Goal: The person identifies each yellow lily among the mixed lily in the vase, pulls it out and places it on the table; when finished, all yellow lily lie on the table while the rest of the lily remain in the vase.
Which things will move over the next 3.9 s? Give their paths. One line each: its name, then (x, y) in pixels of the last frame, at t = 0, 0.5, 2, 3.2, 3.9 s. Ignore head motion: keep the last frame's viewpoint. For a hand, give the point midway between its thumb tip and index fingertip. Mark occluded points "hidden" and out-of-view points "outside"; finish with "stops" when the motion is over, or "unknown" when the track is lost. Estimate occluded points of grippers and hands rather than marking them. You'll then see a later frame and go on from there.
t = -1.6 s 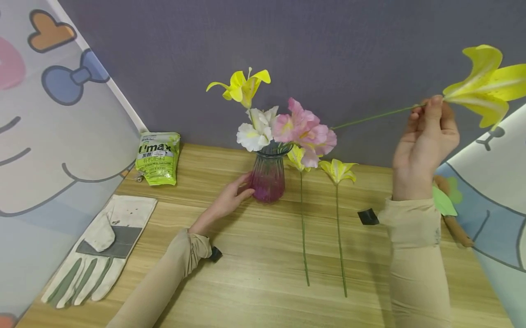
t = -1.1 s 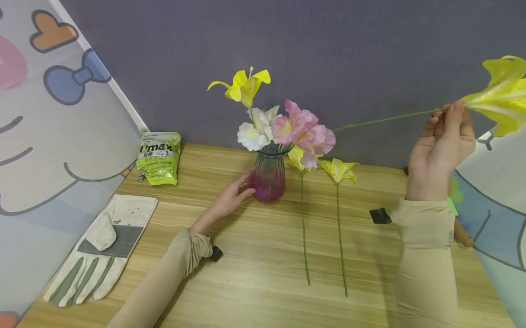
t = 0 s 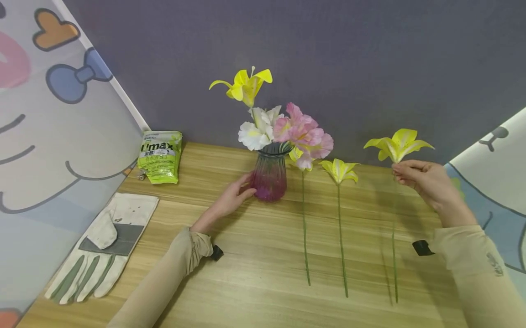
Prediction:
yellow artificial lily: (399, 150) (384, 172) hidden (376, 172) (376, 172)
yellow artificial lily: (247, 89) (247, 89) (247, 89) (248, 89) (236, 96)
right hand: (402, 168) (388, 190) (312, 134) (251, 110) (245, 120)

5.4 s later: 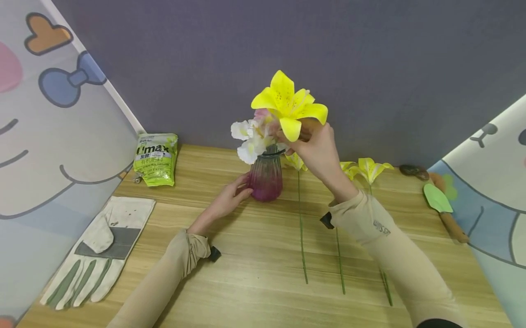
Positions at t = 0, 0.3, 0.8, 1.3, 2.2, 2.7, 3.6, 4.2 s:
yellow artificial lily: (289, 108) (302, 109) (317, 109) (321, 105) (348, 104) (373, 98) (440, 91) (472, 103)
right hand: (278, 130) (288, 129) (297, 128) (301, 124) (320, 116) (339, 110) (398, 97) (428, 105)

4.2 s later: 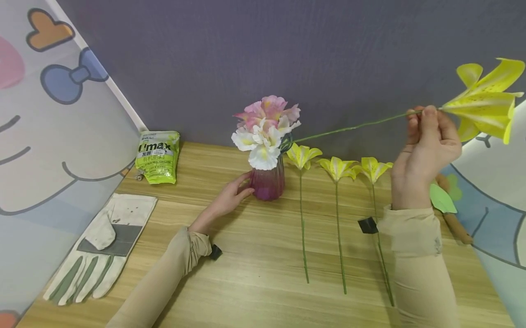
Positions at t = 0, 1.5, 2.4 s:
yellow artificial lily: (481, 102) (436, 139) (413, 180)
right hand: (435, 105) (436, 157) (417, 196)

